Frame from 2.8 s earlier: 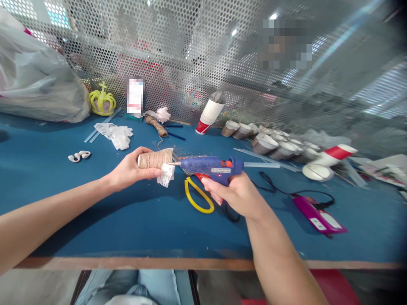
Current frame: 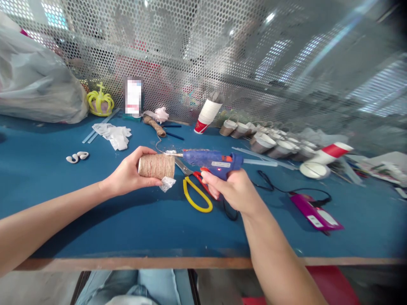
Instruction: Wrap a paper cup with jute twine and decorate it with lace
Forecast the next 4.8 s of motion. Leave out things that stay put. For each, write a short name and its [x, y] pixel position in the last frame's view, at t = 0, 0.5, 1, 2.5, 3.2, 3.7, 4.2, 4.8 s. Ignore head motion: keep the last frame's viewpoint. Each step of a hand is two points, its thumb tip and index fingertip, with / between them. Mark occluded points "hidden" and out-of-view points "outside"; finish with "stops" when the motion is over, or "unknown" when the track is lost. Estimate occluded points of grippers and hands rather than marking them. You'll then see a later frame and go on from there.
right hand: [202, 171]/[213, 189] [201, 175]/[209, 187] [200, 177]/[207, 187] [201, 174]/[211, 188] [206, 168]/[206, 174] [201, 179]/[203, 185] [199, 178]/[201, 185] [198, 178]/[198, 183]

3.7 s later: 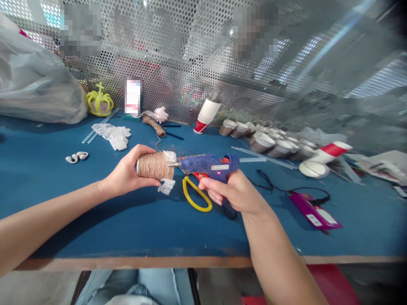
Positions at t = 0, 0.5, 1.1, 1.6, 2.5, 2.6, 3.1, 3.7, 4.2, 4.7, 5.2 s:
twine-wrapped paper cup with white lace trim: [156, 165] [156, 165] [157, 166] [157, 166] [154, 161] [154, 161] [154, 161] [155, 163] [156, 162] [161, 171] [154, 177]
blue hot glue gun: [212, 166] [211, 166] [209, 165] [213, 164] [207, 167] [208, 166] [220, 149] [214, 159] stops
left hand: [161, 184]/[154, 154] [161, 183]/[154, 154] [161, 183]/[155, 155] [160, 181]/[155, 155] [162, 176]/[151, 155] [161, 176]/[150, 156] [161, 175]/[150, 157] [160, 165]/[153, 160] [160, 168]/[154, 152] [160, 178]/[160, 178] [154, 152]/[148, 154]
right hand: [201, 179]/[203, 184] [198, 178]/[200, 184] [197, 177]/[198, 183] [200, 175]/[202, 183] [196, 178]/[200, 187] [197, 179]/[200, 187] [210, 154]/[213, 159] [207, 157]/[207, 157] [169, 174]/[167, 171] [168, 183]/[169, 182] [168, 192]/[176, 195]

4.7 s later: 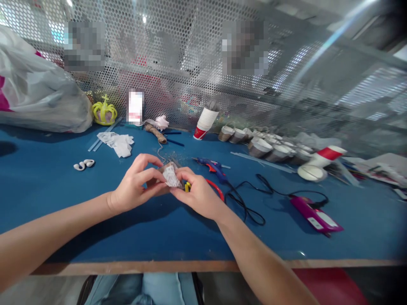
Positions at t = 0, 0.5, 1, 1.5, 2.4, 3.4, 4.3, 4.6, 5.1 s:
twine-wrapped paper cup with white lace trim: [165, 176] [159, 183] [159, 183] [162, 181] [165, 184] [165, 187] [166, 190] [168, 188] [167, 185]
left hand: [164, 183]/[164, 183] [159, 159]/[154, 161] [162, 163]/[155, 166] [164, 171]/[169, 173] [166, 177]/[161, 176] [166, 175]/[158, 179] [174, 188]/[174, 183] [179, 192]/[171, 183] [175, 202]/[167, 170]
right hand: [172, 188]/[172, 187] [172, 196]/[181, 199] [172, 198]/[178, 203] [176, 192]/[183, 196] [172, 192]/[182, 197] [173, 193]/[184, 196] [174, 191]/[174, 191] [181, 170]/[175, 182] [170, 183]/[172, 188]

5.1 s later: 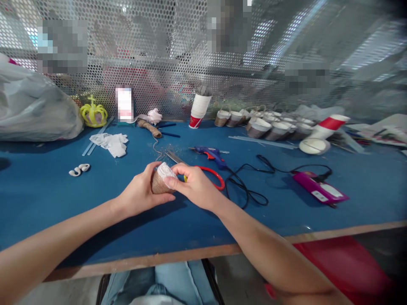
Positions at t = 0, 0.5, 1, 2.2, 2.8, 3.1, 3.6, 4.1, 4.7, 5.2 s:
twine-wrapped paper cup with white lace trim: [163, 180] [162, 178] [161, 182] [162, 178] [160, 175] [158, 174] [159, 174] [158, 180] [158, 175] [156, 172]
blue hot glue gun: [213, 154] [213, 154] [213, 154] [213, 154] [213, 154] [213, 154] [213, 154] [213, 154] [213, 155] [215, 135]
left hand: [173, 195]/[162, 165] [174, 190]/[162, 165] [168, 176]/[168, 175] [172, 195]/[161, 159] [171, 191]/[158, 167] [169, 188]/[156, 166] [170, 189]/[158, 166] [167, 178]/[159, 173] [166, 181]/[155, 169] [164, 178]/[156, 167]
right hand: [164, 178]/[168, 182] [163, 175]/[170, 176] [176, 165]/[173, 170] [166, 173]/[168, 175] [171, 175]/[175, 175] [174, 178]/[176, 179] [170, 179]/[167, 170] [173, 181]/[172, 182] [213, 153]/[215, 156] [207, 147]/[209, 150]

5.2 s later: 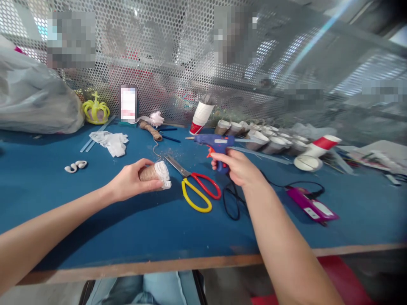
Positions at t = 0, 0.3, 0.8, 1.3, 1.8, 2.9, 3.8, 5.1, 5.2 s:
blue hot glue gun: [216, 143] [205, 158] [200, 166] [198, 167] [200, 167] [200, 164] [200, 164] [204, 163] [206, 166]
left hand: [163, 182]/[155, 170] [161, 176]/[153, 168] [160, 175]/[152, 168] [160, 175]/[152, 168] [161, 176]/[153, 168] [161, 178]/[154, 169] [162, 178]/[155, 171] [158, 171]/[155, 172] [155, 165]/[155, 172]
right hand: [208, 155]/[209, 158] [194, 173]/[196, 179] [192, 179]/[207, 194] [192, 179]/[207, 193] [192, 179]/[204, 194] [193, 178]/[196, 188] [194, 177]/[196, 187] [196, 176]/[196, 186] [197, 180]/[197, 188]

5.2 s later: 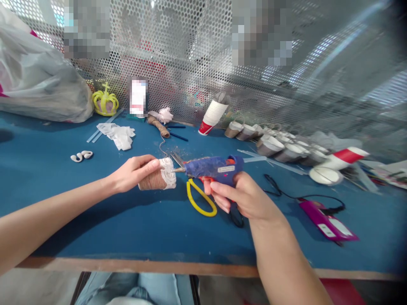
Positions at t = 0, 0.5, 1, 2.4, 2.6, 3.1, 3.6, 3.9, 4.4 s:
blue hot glue gun: [218, 168] [208, 167] [205, 169] [210, 166] [210, 170] [210, 167] [207, 169] [215, 162] [220, 171]
left hand: [163, 162]/[160, 169] [158, 156]/[159, 168] [156, 157]/[159, 169] [156, 156]/[163, 169] [155, 155]/[163, 171] [157, 156]/[163, 170] [158, 158]/[163, 171] [160, 164]/[165, 167] [159, 184]/[168, 166]
right hand: [207, 182]/[205, 191] [200, 182]/[201, 191] [198, 182]/[199, 192] [202, 180]/[203, 190] [202, 183]/[202, 191] [200, 181]/[200, 191] [198, 183]/[200, 192] [205, 175]/[204, 181] [207, 178]/[210, 188]

